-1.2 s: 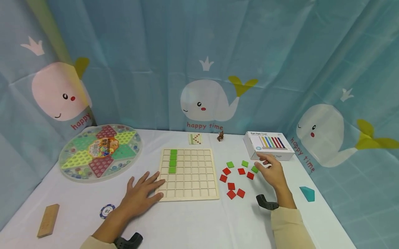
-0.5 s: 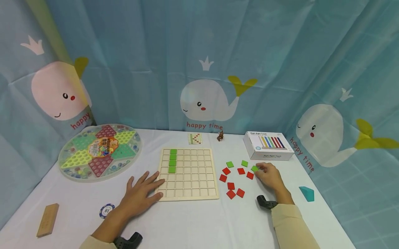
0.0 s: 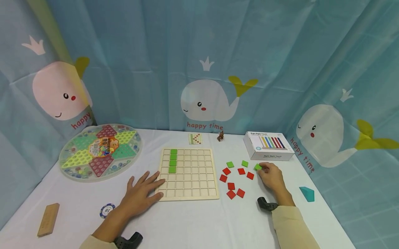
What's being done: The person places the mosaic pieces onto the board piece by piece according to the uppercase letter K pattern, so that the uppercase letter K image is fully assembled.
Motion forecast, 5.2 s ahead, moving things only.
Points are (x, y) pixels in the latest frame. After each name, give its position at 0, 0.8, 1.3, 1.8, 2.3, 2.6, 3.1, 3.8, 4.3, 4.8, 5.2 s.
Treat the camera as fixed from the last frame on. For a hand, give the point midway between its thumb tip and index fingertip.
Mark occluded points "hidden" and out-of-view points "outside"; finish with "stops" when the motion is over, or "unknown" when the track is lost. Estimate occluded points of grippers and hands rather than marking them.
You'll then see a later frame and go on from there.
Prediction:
green square mosaic tile: (257, 167) (248, 156) (225, 157) (197, 160) (180, 166) (175, 170) (172, 176) stops
right hand: (257, 169) (247, 157) (223, 158) (193, 162) (176, 168) (171, 172) (168, 177) (171, 172) (197, 164) (226, 158) (238, 157)

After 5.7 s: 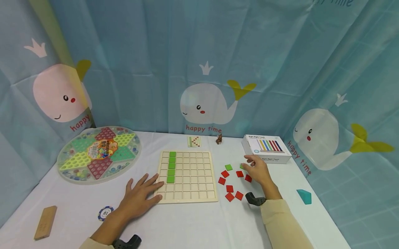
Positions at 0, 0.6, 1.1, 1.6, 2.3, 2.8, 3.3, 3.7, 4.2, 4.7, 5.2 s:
green square mosaic tile: (242, 166) (243, 166) (246, 165) (246, 162) (226, 164) (203, 167) (183, 172) (175, 177) (171, 185) stops
right hand: (240, 162) (241, 169) (244, 167) (244, 163) (223, 166) (199, 169) (178, 174) (171, 179) (167, 186) (165, 189) (169, 185)

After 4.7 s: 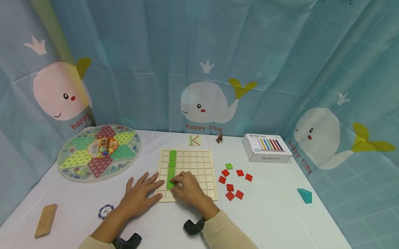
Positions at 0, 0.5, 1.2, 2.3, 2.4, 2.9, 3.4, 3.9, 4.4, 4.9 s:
green square mosaic tile: (229, 166) (229, 166) (229, 166) (229, 166) (229, 166) (231, 163) (234, 158) (228, 161) (214, 168) (188, 180)
right hand: (166, 188) (169, 184) (214, 160) (227, 165) (227, 166) (228, 165) (231, 160) (225, 163) (210, 171) (183, 182)

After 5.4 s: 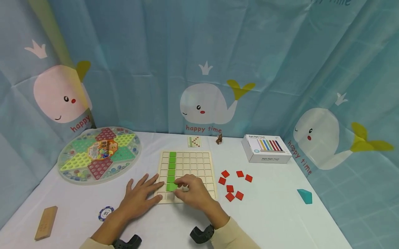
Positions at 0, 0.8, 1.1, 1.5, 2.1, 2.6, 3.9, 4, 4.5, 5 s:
green square mosaic tile: (173, 187) (169, 195) stops
red square mosaic tile: (249, 178) (249, 178) (249, 178) (249, 178) (249, 178) (249, 178) (250, 171) (248, 169) (228, 156) (212, 149)
right hand: (169, 189) (165, 197) (164, 198) (174, 184) (216, 164) (243, 161) (246, 174) (245, 170) (225, 157) (207, 151)

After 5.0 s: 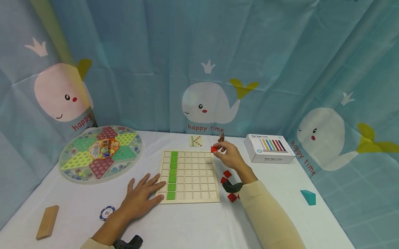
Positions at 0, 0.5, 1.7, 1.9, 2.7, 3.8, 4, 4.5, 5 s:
red square mosaic tile: (214, 149) (206, 149) (201, 154) stops
right hand: (209, 151) (201, 149) (196, 154) (198, 153) (213, 148) (242, 165) (242, 168) (240, 173) (240, 175)

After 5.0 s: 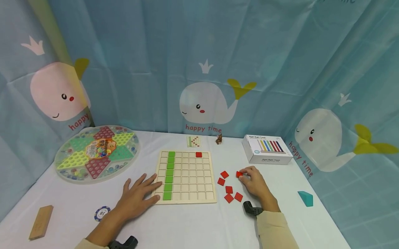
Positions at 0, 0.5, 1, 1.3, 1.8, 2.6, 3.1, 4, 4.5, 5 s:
red square mosaic tile: (239, 174) (242, 171) (243, 164) (239, 158) (224, 148) (200, 148) (193, 156) (192, 160) stops
right hand: (237, 176) (240, 173) (240, 166) (236, 160) (221, 149) (196, 149) (189, 156) (188, 159) (197, 151) (212, 154)

